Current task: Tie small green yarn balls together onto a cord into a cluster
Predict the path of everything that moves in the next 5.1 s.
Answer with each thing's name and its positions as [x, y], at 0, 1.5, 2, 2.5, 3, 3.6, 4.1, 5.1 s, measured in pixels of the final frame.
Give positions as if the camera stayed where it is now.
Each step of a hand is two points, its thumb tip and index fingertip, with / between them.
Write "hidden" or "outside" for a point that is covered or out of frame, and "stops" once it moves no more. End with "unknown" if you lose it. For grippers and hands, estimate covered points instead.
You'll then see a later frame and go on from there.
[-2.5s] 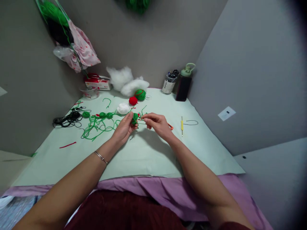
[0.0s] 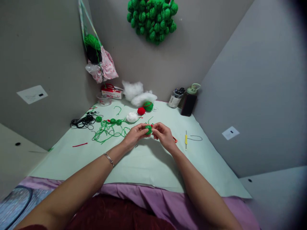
green crocheted ball with loop: [149, 130] [151, 136] [150, 137] [150, 135] [147, 127] [147, 127] [146, 127] [148, 129]
left hand: [150, 129]/[151, 126] [153, 133]/[152, 136] [153, 134]/[152, 138] [152, 133]/[153, 132] [148, 128]/[148, 123] [148, 128]/[148, 124] [147, 127]/[147, 124] [149, 131]/[149, 126]
right hand: [151, 129]/[153, 130] [154, 127]/[156, 129] [156, 125]/[157, 127] [164, 121]/[166, 124] [154, 129]/[154, 131] [154, 130]/[154, 132] [154, 129]/[154, 132] [152, 131]/[151, 132]

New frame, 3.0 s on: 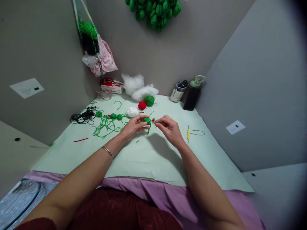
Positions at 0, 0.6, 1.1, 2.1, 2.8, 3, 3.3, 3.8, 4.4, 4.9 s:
green crocheted ball with loop: [148, 121] [148, 122] [148, 121] [149, 124] [150, 124] [149, 124] [149, 125] [150, 128] [152, 131] [153, 132]
left hand: [149, 123]/[149, 118] [149, 122]/[149, 119] [149, 122]/[148, 118] [150, 126]/[150, 121] [151, 127]/[149, 122] [151, 126]/[149, 122] [151, 128]/[149, 122] [154, 131]/[152, 125] [155, 129]/[156, 129] [156, 133]/[157, 132]

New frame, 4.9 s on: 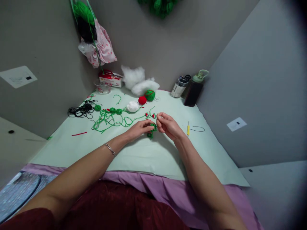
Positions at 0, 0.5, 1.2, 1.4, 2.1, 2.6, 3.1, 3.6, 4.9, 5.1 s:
green crocheted ball with loop: [153, 127] [149, 117] [148, 116] [148, 116] [150, 119] stops
left hand: [156, 128]/[157, 127] [150, 118]/[150, 114] [149, 117]/[149, 113] [150, 120]/[148, 114] [151, 122]/[150, 116] [151, 122]/[150, 116] [152, 124]/[151, 118] stops
right hand: [159, 114]/[160, 118] [159, 115]/[159, 115] [156, 120]/[154, 121] [155, 121]/[154, 122] [156, 122]/[154, 122] [156, 122]/[156, 122] [154, 122]/[155, 123] [153, 123]/[153, 123] stops

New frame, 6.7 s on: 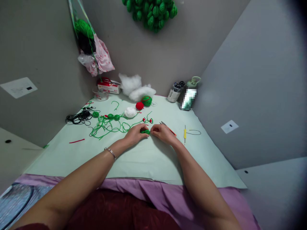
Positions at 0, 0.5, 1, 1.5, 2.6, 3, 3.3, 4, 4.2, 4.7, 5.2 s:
green crocheted ball with loop: [146, 132] [145, 130] [146, 129] [147, 132] [143, 127] [144, 129] [148, 131] [149, 134] [146, 129] [146, 127] [146, 125]
orange thread snips: [170, 130] [170, 130] [170, 130] [170, 130] [170, 130] [170, 130] [170, 130] [170, 130] [170, 130] [164, 125] [156, 125]
left hand: [149, 135]/[148, 132] [148, 133]/[149, 130] [151, 129]/[150, 130] [151, 128]/[150, 130] [145, 123]/[147, 125] [146, 125]/[148, 125] [150, 126]/[151, 127] [152, 129]/[152, 130] [148, 126]/[150, 125] [148, 127]/[150, 120] [148, 128]/[149, 118]
right hand: [153, 133]/[151, 133] [151, 130]/[150, 132] [151, 126]/[151, 128] [152, 122]/[153, 124] [158, 126]/[157, 128] [150, 130]/[149, 132] [157, 119]/[157, 126] [158, 118]/[159, 123] [165, 117]/[166, 122] [164, 122]/[161, 127] [155, 123]/[154, 130]

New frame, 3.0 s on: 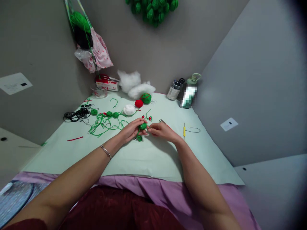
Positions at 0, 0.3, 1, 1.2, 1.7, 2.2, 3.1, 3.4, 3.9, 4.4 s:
orange thread snips: [163, 122] [163, 122] [163, 122] [163, 122] [163, 122] [155, 122] [166, 120] [170, 125] stops
left hand: [145, 122]/[147, 123] [148, 124]/[149, 124] [151, 127]/[151, 128] [147, 123]/[149, 123] [147, 125]/[148, 118] [147, 125]/[148, 116] [144, 122]/[146, 116] [145, 122]/[146, 116] [144, 122]/[143, 117] [143, 123]/[146, 122]
right hand: [149, 128]/[148, 130] [156, 117]/[156, 124] [157, 115]/[158, 121] [165, 115]/[165, 119] [163, 120]/[160, 124] [154, 120]/[153, 128] [163, 120]/[164, 120] [148, 126]/[150, 123] [156, 126]/[153, 127] [155, 123]/[154, 123]

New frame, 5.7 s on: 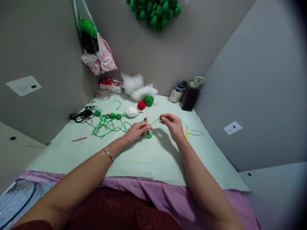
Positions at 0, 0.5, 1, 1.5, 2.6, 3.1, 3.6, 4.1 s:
small red and green crocheted piece: [161, 121] [150, 125] [149, 126] hidden hidden hidden hidden hidden
left hand: [151, 127]/[153, 130] [144, 115]/[146, 121] [147, 118]/[149, 123] [148, 126]/[153, 122] [148, 127]/[153, 119] [147, 127]/[152, 119] [145, 128]/[152, 119] [144, 128]/[152, 119]
right hand: [160, 118]/[160, 118] [155, 123]/[155, 122] [156, 121]/[156, 120] [153, 122]/[153, 125] [151, 123]/[149, 128] [150, 124]/[149, 129] [150, 124]/[151, 129] [150, 124]/[151, 129]

